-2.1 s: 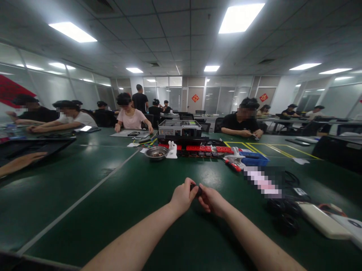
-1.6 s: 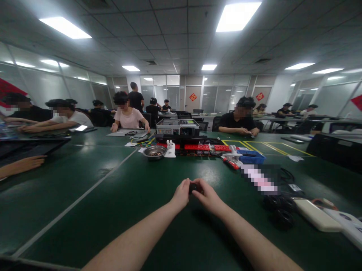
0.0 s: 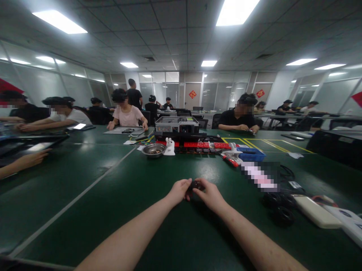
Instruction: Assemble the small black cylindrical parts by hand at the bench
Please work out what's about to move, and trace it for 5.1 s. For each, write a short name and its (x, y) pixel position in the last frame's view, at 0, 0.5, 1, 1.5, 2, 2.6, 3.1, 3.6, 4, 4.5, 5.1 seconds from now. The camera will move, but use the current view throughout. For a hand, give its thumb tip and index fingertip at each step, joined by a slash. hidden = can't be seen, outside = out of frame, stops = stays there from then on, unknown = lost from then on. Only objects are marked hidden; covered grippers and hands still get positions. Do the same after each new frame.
left hand: (184, 178)/(186, 185) (190, 188)/(189, 180) (186, 180)/(186, 180) (190, 187)/(188, 178) (182, 175)/(188, 181) (187, 182)/(186, 179) (188, 186)/(186, 178) (185, 179)/(186, 180) (188, 189)/(188, 179) (186, 180)/(186, 180) (187, 181)/(188, 182)
right hand: (187, 187)/(186, 182) (190, 178)/(190, 189) (187, 188)/(188, 178) (192, 178)/(192, 189) (190, 184)/(187, 173) (190, 183)/(189, 180) (193, 176)/(191, 183) (189, 187)/(189, 179) (192, 177)/(191, 186) (188, 186)/(188, 175) (188, 186)/(188, 179)

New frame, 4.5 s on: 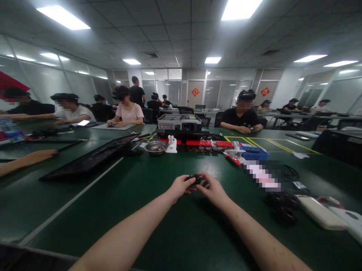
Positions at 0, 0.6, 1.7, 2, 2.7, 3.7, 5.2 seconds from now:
left hand: (188, 177)/(188, 177) (189, 179)/(190, 180) (186, 174)/(189, 180) (191, 188)/(191, 177) (190, 186)/(190, 177) (190, 183)/(190, 177) (189, 182)/(189, 177)
right hand: (190, 183)/(190, 173) (190, 184)/(190, 176) (190, 182)/(191, 171) (197, 172)/(194, 180) (196, 173)/(193, 178) (192, 178)/(191, 181) (190, 180)/(192, 182)

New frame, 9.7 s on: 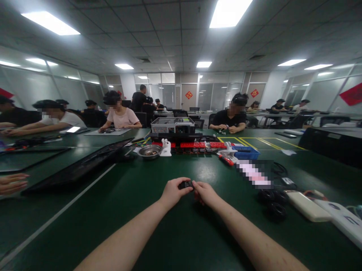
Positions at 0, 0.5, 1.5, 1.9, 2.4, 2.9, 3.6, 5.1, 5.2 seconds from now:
left hand: (183, 186)/(182, 178) (180, 178)/(181, 178) (180, 178)/(181, 180) (184, 186)/(183, 180) (180, 177)/(180, 179) (184, 186)/(184, 181) (183, 182)/(183, 181) (186, 190)/(185, 183) (185, 187)/(185, 183)
right hand: (184, 179)/(184, 189) (184, 184)/(181, 175) (182, 186)/(181, 179) (183, 181)/(184, 189) (181, 187)/(181, 180) (184, 181)/(185, 189) (185, 179)/(183, 182) (184, 181)/(184, 190) (182, 183)/(184, 188)

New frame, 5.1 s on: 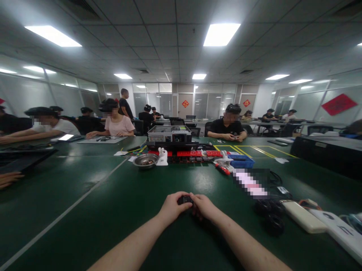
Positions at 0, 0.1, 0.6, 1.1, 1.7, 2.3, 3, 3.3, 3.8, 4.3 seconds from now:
left hand: (182, 202)/(182, 195) (182, 199)/(182, 195) (182, 200)/(180, 192) (181, 198)/(181, 195) (182, 200)/(181, 194) (180, 197)/(180, 193) stops

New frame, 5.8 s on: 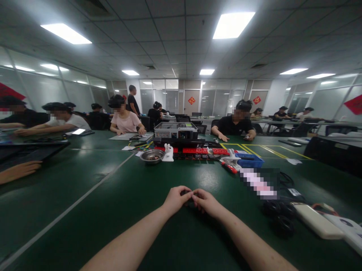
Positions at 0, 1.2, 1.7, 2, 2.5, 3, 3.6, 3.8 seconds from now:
right hand: (184, 193)/(184, 195) (188, 185)/(186, 200) (185, 195)/(183, 190) (189, 185)/(186, 199) (185, 194)/(184, 193) (187, 186)/(188, 199) (188, 185)/(188, 200) (186, 189)/(187, 199)

